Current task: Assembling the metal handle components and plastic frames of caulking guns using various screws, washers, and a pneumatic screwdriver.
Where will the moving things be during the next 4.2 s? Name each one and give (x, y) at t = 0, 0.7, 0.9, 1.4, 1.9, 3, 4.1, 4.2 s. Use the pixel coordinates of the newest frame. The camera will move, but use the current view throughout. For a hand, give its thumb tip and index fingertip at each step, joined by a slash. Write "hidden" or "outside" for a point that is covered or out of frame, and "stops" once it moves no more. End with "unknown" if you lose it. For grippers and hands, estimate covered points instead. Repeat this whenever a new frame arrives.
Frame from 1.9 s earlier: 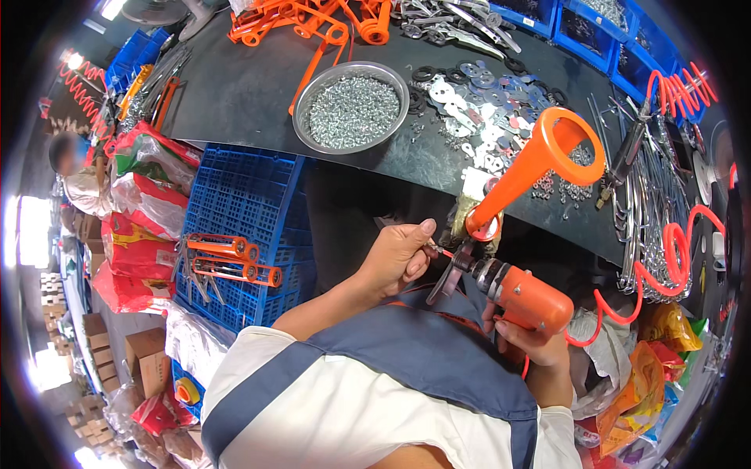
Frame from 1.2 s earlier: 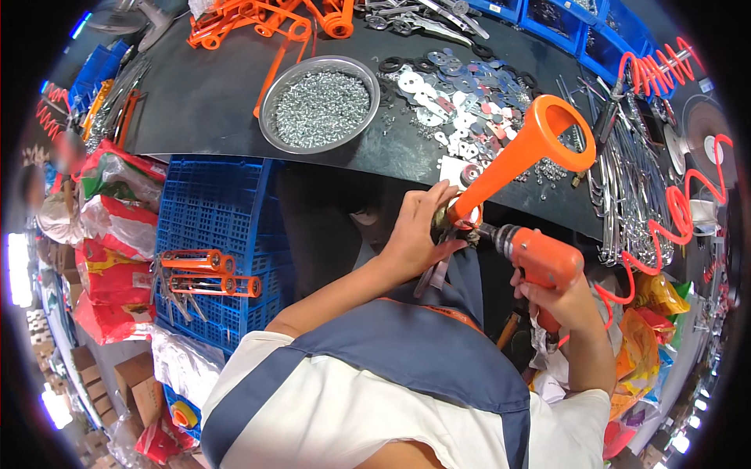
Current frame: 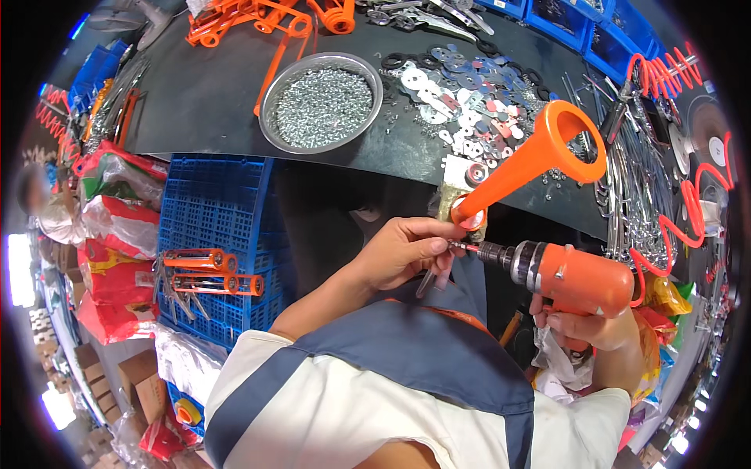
orange caulking gun: (499, 184) (488, 181) (487, 180) (488, 181) (499, 190) (467, 177) (281, 176) (337, 169)
orange pistol-grip pneumatic screwdriver: (573, 279) (562, 281) (559, 285) (563, 282) (537, 238) (614, 220) stops
left hand: (443, 240)/(457, 231) (436, 244)/(436, 232) (432, 246)/(432, 238) (429, 222)/(432, 215) (470, 237)/(470, 182) (482, 234)/(498, 192) (202, 181)/(287, 138) (321, 179)/(406, 160)
right hand: (548, 321)/(541, 282) (537, 317)/(528, 286) (535, 322)/(526, 292) (542, 312)/(535, 287) (539, 278)/(525, 245) (535, 232)/(547, 214) (471, 261)/(453, 284) (480, 228)/(451, 272)

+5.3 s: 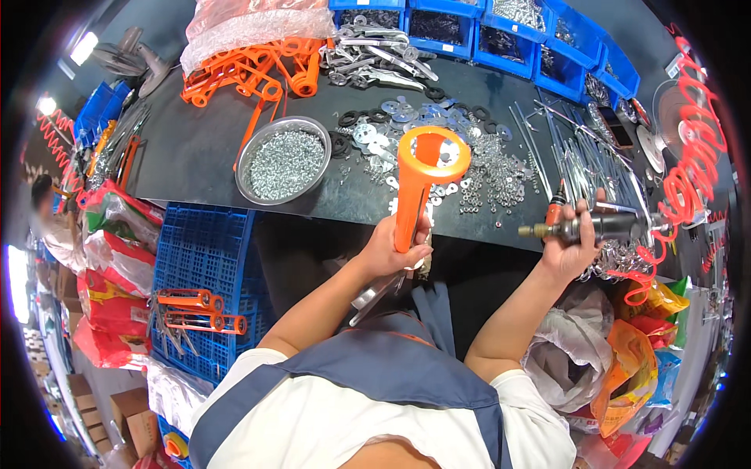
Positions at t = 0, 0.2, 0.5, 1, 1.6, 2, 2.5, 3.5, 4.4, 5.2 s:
orange caulking gun: (408, 220) (403, 216) (397, 219) (397, 234) (387, 321) (387, 321) (396, 324) (416, 245) (395, 247) (401, 211)
black straight pneumatic screwdriver: (596, 226) (575, 212) (564, 170) (561, 165) (557, 162) (558, 163) (558, 163) (558, 163) (558, 163) (550, 154)
round metal washer disc: hidden hidden hidden hidden hidden (421, 219) (466, 242) (448, 222) hidden hidden
left hand: (426, 254)/(424, 229) (425, 254)/(424, 229) (421, 254)/(422, 227) (399, 212)/(411, 190) (415, 215)/(419, 194) (426, 245)/(436, 232) (404, 319)/(428, 299) (432, 227)/(434, 229) (383, 218)/(457, 196) (405, 188)/(434, 166)
right hand: (584, 209)/(604, 197) (564, 194)/(579, 183) (544, 169)/(556, 170) (543, 170)/(562, 171) (541, 169)/(561, 170) (434, 246)/(431, 223) (466, 254)/(464, 241) (437, 227)/(439, 213) (425, 291)/(440, 261) (538, 176)/(546, 160)

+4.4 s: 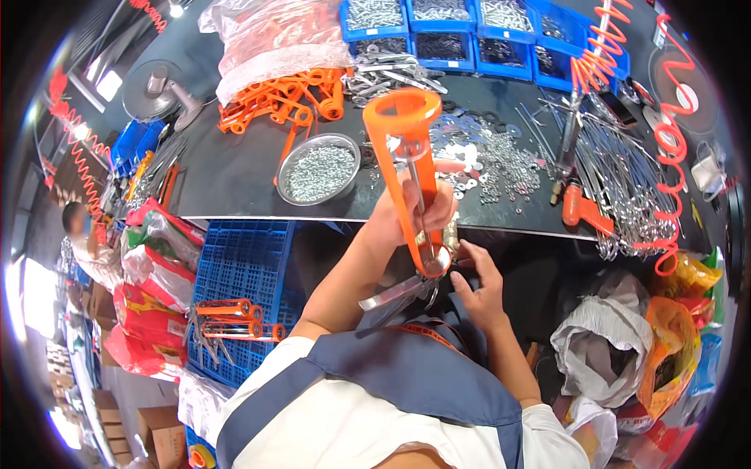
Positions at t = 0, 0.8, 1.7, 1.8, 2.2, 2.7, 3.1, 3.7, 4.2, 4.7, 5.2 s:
orange caulking gun: (417, 217) (427, 191) (425, 184) (425, 186) (428, 185) (429, 189) (429, 185) (430, 182) (427, 183) (429, 181) (360, 185)
black straight pneumatic screwdriver: (568, 143) (554, 138) (600, 163) (604, 172) (583, 169) (551, 172) (558, 119) (458, 23) (434, 31) (565, 43) (570, 145)
left hand: (400, 182)/(463, 165) (421, 172)/(446, 155) (447, 212)/(435, 182) (449, 213)/(437, 180) (449, 215)/(439, 182) (448, 213)/(443, 181) (445, 208)/(447, 180) (455, 215)/(448, 177) (447, 219)/(444, 180) (449, 219)/(447, 184) (351, 198)/(387, 194)
right hand: (454, 273)/(465, 242) (547, 160)/(553, 146) (584, 171)/(600, 159) (616, 195)/(601, 151) (569, 158)/(584, 150) (527, 173)/(536, 163) (528, 122)/(540, 104) (419, 33)/(426, 16) (395, 52)/(407, 35) (540, 45)/(544, 48) (562, 158)/(586, 149)

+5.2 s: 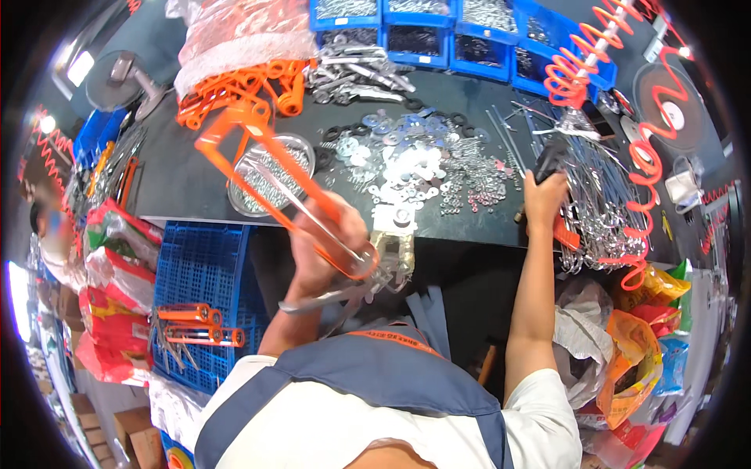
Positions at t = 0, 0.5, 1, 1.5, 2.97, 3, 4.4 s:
orange caulking gun: (311, 223) (273, 222) (183, 244) (193, 321) (170, 313) (170, 313) hidden
black straight pneumatic screwdriver: (547, 162) (538, 142) stops
silver caulking gun handle: hidden hidden hidden hidden (378, 127) (373, 130) (428, 211)
left hand: (305, 220)/(344, 213) (285, 199)/(332, 189) (246, 268)/(250, 234) (179, 328)/(178, 311) (329, 192)/(340, 188) (333, 173)/(348, 172) (410, 232)/(413, 196)
right hand: (536, 174)/(563, 167) (386, 303)/(396, 258) (360, 297)/(350, 262) (403, 174)/(398, 170) (395, 137)/(397, 123) (390, 140)/(392, 126) (474, 161)/(437, 174)

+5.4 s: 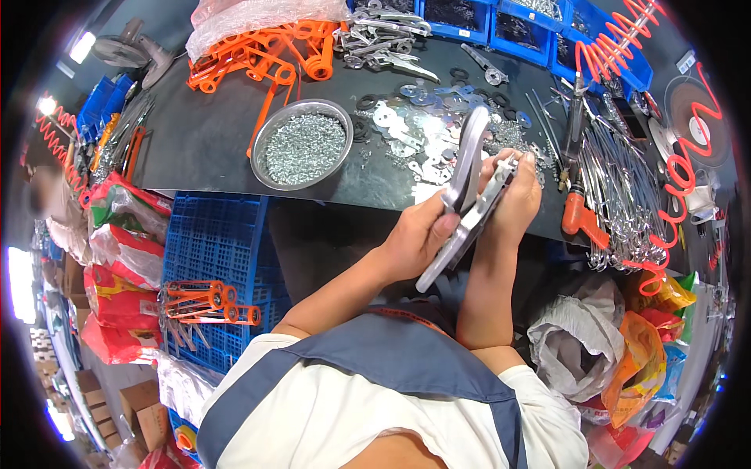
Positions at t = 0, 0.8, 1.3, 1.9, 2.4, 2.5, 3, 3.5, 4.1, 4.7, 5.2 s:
silver caulking gun handle: (475, 220) (456, 232) (464, 239) (534, 202) (450, 221) (385, 224) (388, 243) (406, 241) (405, 236) (374, 231) (396, 237)
silver caulking gun handle: (465, 164) (436, 178) (432, 193) (407, 104) (386, 109) stops
left hand: (458, 222)/(466, 190) (428, 190)/(456, 199) (439, 219)/(448, 201) (404, 108)/(404, 119) (464, 264)/(464, 181) (415, 219)/(416, 171) (395, 244)/(389, 185) (404, 232)/(409, 191) (418, 226)/(411, 204) (378, 215)/(379, 201) (397, 210)/(398, 197)
right hand: (530, 153)/(497, 156) (490, 177)/(471, 172) (526, 187)/(504, 191) (584, 159)/(565, 153) (506, 179)/(483, 176) (458, 188)/(432, 189) (501, 167)/(504, 165) (495, 183)/(497, 176) (434, 218)/(448, 205) (490, 172)/(490, 173) (485, 170)/(492, 171)

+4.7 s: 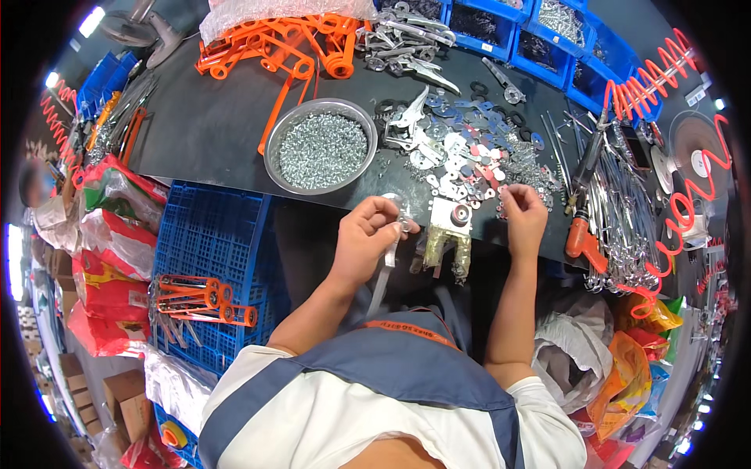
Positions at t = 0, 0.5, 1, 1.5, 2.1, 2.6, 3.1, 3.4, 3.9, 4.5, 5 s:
silver caulking gun handle: (392, 244) (415, 253) (414, 257) (428, 258) (426, 257) (417, 262) (429, 268) (422, 257) (400, 245) (412, 211) (432, 271)
steel plunger rod: hidden hidden hidden hidden hidden hidden (580, 291) (538, 347) (445, 243) (448, 251) (457, 291)
left hand: (397, 228)/(399, 214) (419, 225)/(420, 212) (420, 226)/(419, 216) (440, 256)/(432, 204) (435, 246)/(449, 208) (429, 248)/(443, 207) (442, 260)/(454, 220) (432, 249)/(441, 207) (418, 239)/(411, 195) (431, 261)/(463, 236) (390, 281)/(404, 225)
right hand: (504, 192)/(504, 192) (499, 189)/(505, 190) (442, 248)/(442, 239) (444, 255)/(447, 239) (579, 310)/(576, 312) (580, 281)/(582, 289) (566, 296)/(561, 312) (561, 337)/(549, 324) (466, 270)/(461, 243) (438, 235)/(442, 219) (496, 271)/(453, 247)

